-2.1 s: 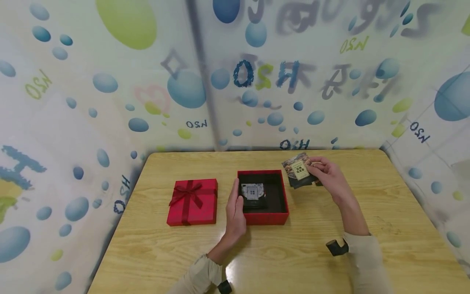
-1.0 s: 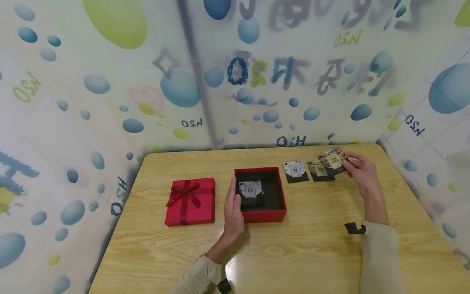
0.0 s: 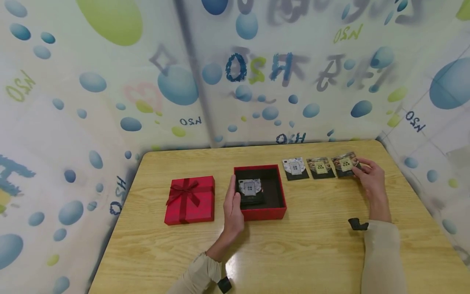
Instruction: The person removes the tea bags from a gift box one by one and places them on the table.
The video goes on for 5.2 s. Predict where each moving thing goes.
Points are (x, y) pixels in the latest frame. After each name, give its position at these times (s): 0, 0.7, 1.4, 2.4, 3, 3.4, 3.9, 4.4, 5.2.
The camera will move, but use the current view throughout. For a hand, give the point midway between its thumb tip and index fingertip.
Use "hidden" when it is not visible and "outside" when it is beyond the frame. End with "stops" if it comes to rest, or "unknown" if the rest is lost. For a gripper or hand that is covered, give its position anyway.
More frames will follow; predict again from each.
right hand: (350, 164) (354, 167) (354, 169) (353, 159) (329, 154) (303, 157) (269, 168) (247, 185) (247, 185)

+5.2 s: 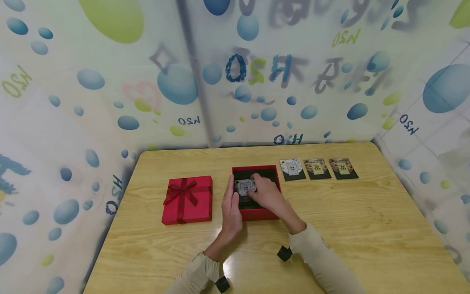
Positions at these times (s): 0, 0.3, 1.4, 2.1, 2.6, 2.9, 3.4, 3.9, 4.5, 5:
white and black tea bag: (246, 189) (246, 188) (247, 181) (260, 177) (274, 180) (286, 181) (294, 185) (296, 190) (298, 193) (299, 195)
right hand: (246, 185) (246, 185) (250, 171) (263, 166) (280, 170) (292, 170) (300, 175) (302, 180) (304, 183) (305, 185)

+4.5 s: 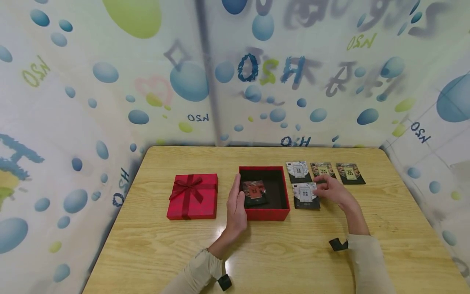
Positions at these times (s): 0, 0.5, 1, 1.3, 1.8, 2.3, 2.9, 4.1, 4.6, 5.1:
right hand: (310, 186) (311, 188) (313, 187) (305, 183) (290, 181) (271, 178) (251, 188) (253, 184) (249, 184) (249, 178)

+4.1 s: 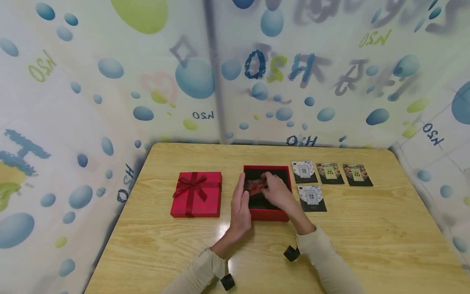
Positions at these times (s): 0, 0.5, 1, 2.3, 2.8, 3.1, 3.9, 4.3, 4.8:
tea bag with red label: (256, 188) (255, 187) (255, 185) (260, 181) (272, 178) (281, 178) (312, 181) (332, 186) (340, 192)
right hand: (258, 183) (253, 184) (254, 177) (263, 170) (276, 166) (285, 166) (317, 169) (334, 173) (342, 181)

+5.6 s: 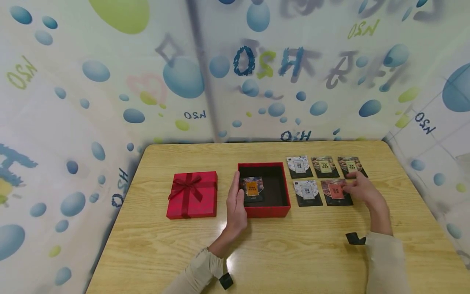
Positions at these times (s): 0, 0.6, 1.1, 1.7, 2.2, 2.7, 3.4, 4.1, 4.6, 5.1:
right hand: (344, 182) (347, 182) (337, 175) (305, 166) (266, 170) (251, 180) (250, 183) (250, 183) (245, 188) (250, 184)

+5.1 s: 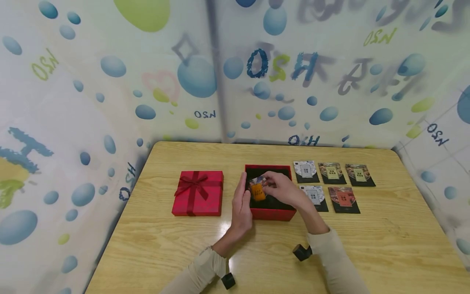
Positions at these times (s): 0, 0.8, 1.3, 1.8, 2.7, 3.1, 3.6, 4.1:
tea bag with orange label: (258, 191) (269, 183) (284, 181) (299, 181) (350, 185) (365, 189) (375, 198) (375, 204)
right hand: (257, 185) (271, 175) (286, 173) (302, 172) (355, 176) (368, 180) (382, 189) (384, 196)

